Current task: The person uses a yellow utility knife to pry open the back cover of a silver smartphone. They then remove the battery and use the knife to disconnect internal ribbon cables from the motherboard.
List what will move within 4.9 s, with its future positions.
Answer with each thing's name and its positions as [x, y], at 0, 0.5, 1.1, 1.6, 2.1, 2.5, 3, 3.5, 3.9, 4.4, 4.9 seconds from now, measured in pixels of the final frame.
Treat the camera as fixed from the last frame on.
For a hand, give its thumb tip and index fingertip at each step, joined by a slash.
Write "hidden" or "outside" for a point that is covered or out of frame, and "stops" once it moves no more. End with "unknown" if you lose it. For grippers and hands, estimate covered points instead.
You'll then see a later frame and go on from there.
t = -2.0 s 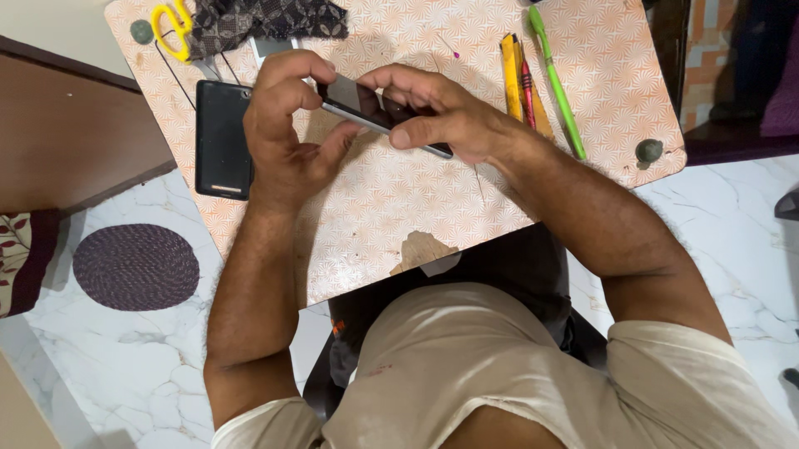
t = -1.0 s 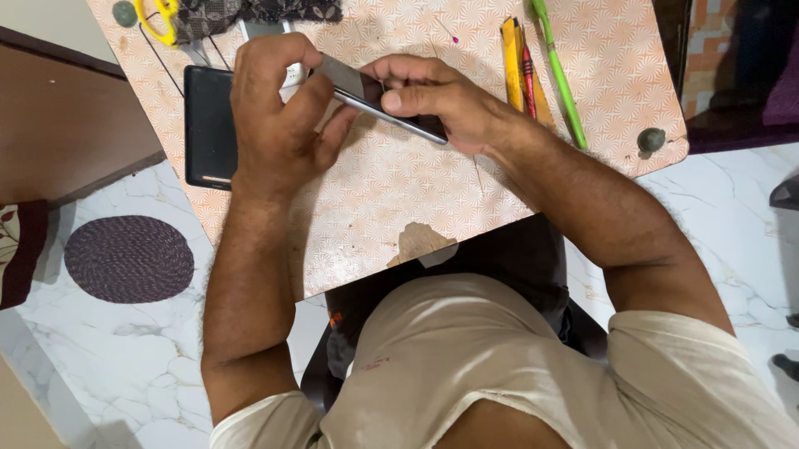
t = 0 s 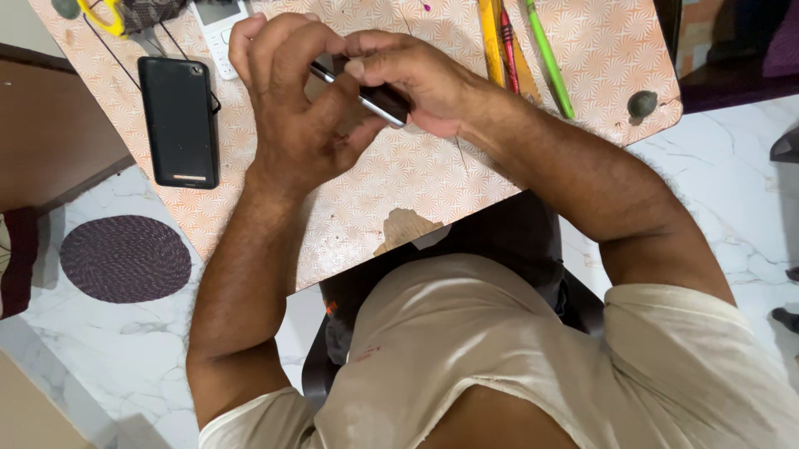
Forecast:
silver smartphone: [343, 81] [337, 80] [332, 78] [329, 85] [335, 79] [343, 78] [360, 66] [330, 45] [309, 54] [307, 62] [343, 82]
left hand: [395, 109]/[363, 80] [403, 129]/[369, 93] [403, 123]/[378, 132] [402, 126]/[390, 132] [401, 128]/[389, 127] [395, 114]/[385, 133] [410, 123]/[396, 126] [305, 90]/outside [293, 67]/outside [310, 93]/outside [359, 115]/[348, 85]
right hand: [361, 67]/[334, 66] [353, 67]/[328, 65] [376, 82]/[329, 63] [348, 90]/[321, 77] [344, 87]/[330, 86] [346, 77]/[332, 71] [351, 47]/[342, 69] [351, 86]/[320, 23] [344, 108]/[310, 16] [351, 126]/[309, 8] [351, 25]/[328, 21]

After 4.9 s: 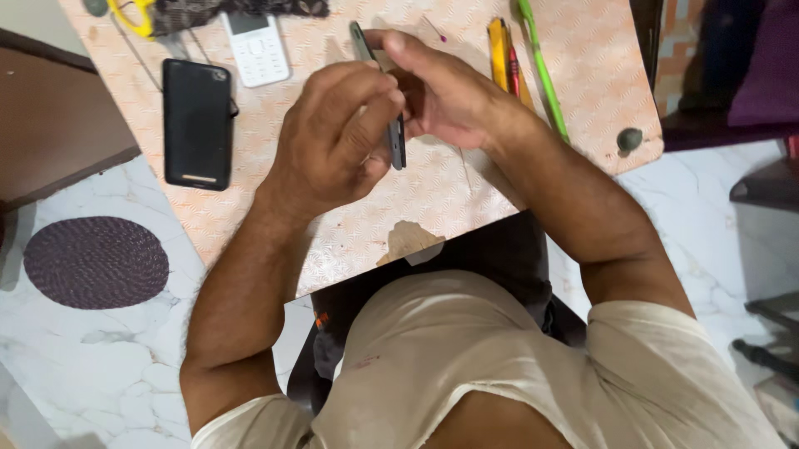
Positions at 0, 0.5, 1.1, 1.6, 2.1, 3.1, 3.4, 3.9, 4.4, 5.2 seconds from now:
silver smartphone: [381, 94] [398, 87] [395, 100] [376, 116] [375, 120] [396, 142] [397, 146] [397, 154] [396, 149] [346, 74]
left hand: [392, 123]/[398, 91] [417, 133]/[419, 131] [384, 134]/[337, 31] [383, 117]/[353, 40] [382, 122]/[360, 41] [392, 136]/[357, 100] [389, 136]/[353, 101] [386, 144]/[359, 110] [392, 154]/[363, 102] [328, 84]/[290, 22]
right hand: [399, 45]/[365, 43] [411, 74]/[372, 26] [405, 107]/[377, 24] [382, 142]/[359, 33] [382, 142]/[356, 45] [408, 162]/[355, 80] [407, 162]/[356, 87] [403, 161]/[365, 110] [405, 150]/[395, 137] [405, 94]/[380, 65]

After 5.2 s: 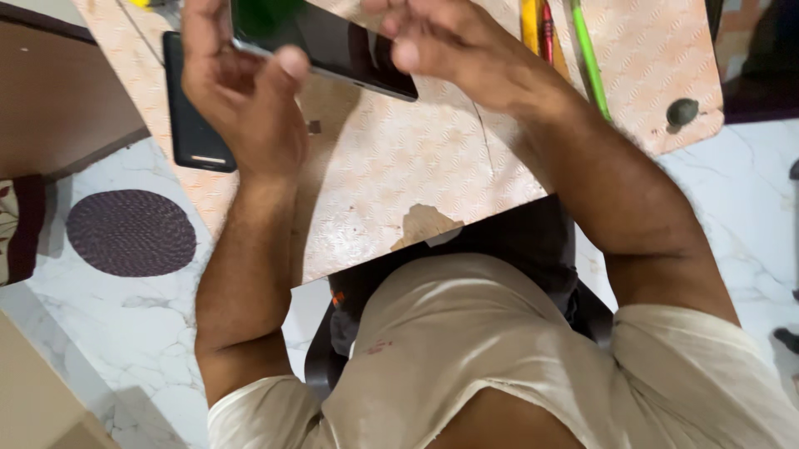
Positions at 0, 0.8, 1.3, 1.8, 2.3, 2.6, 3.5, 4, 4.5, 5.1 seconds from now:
silver smartphone: [325, 44] [318, 45] [325, 49] [321, 49] [319, 49] [319, 51] [356, 44] [363, 56] [374, 61] [376, 60]
left hand: [301, 58]/outside [271, 32]/outside [293, 47]/outside [291, 43]/outside [288, 43]/outside [289, 42]/outside [342, 62]/[284, 11] [345, 70]/[288, 33] [351, 74]/[295, 37] [351, 78]/[298, 43]
right hand: [394, 63]/[369, 28] [394, 99]/[358, 42] [395, 114]/[359, 45] [391, 117]/[358, 51] [390, 117]/[356, 55] [390, 119]/[357, 57] [395, 89]/[352, 15] [396, 75]/[346, 27] [411, 75]/[356, 47] [414, 80]/[358, 48]

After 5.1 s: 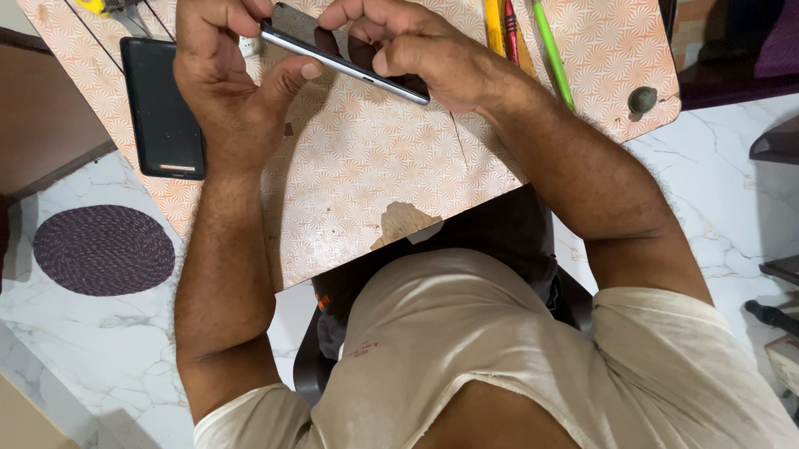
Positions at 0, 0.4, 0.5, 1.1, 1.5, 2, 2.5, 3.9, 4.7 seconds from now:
silver smartphone: [346, 52] [346, 54] [346, 54] [350, 57] [347, 60] [355, 64] [366, 60] [334, 47] [343, 63]
left hand: [320, 72]/[261, 36] [322, 72]/[266, 38] [322, 70]/[267, 37] [363, 91]/[298, 55] [377, 98]/[335, 58] [396, 119]/[370, 75] [408, 121]/[326, 47] [300, 56]/outside [369, 100]/[331, 43]
right hand: [387, 72]/[326, 40] [387, 72]/[327, 40] [387, 71]/[327, 42] [370, 60]/[334, 32] [368, 62]/[336, 23] [362, 58]/[336, 29] [366, 61]/[371, 56] [364, 85]/outside [360, 7]/outside

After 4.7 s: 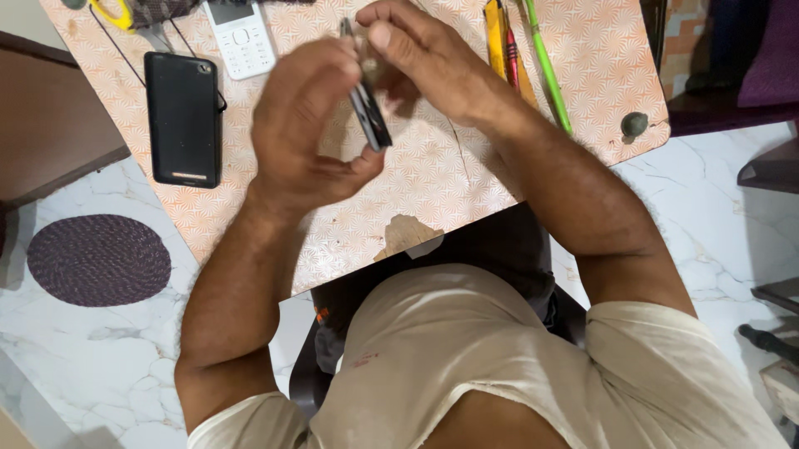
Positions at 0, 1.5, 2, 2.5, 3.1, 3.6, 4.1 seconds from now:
silver smartphone: [365, 85] [408, 90] [410, 87] [411, 80] [410, 64] [394, 62] [395, 91]
left hand: [387, 118]/[360, 66] [403, 129]/[397, 101] [394, 122]/[392, 97] [380, 116]/[377, 91] [388, 135]/[390, 110] [419, 118]/[435, 101] unknown
right hand: [383, 38]/[359, 26] [405, 31]/[388, 70] [414, 29]/[385, 74] [425, 21]/[386, 72] [420, 37]/[373, 38] [411, 34]/[365, 49] [402, 46]/[365, 78]

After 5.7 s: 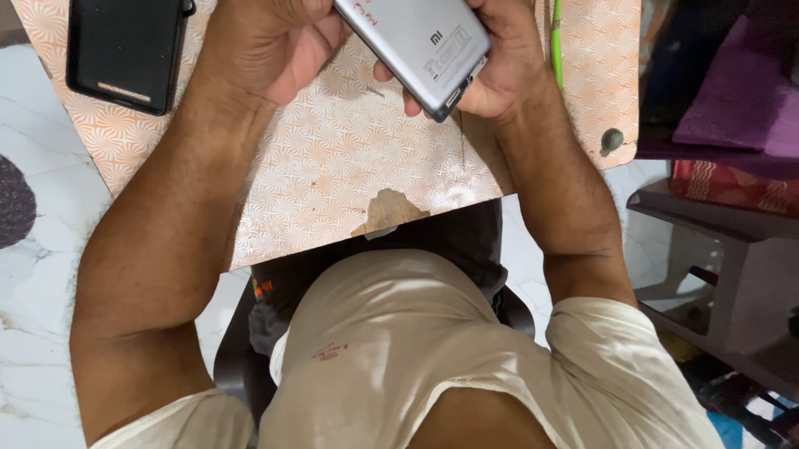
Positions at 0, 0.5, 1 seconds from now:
silver smartphone: [409, 31] [417, 44] outside
right hand: outside/[397, 4] outside/[405, 19] [421, 59]/outside

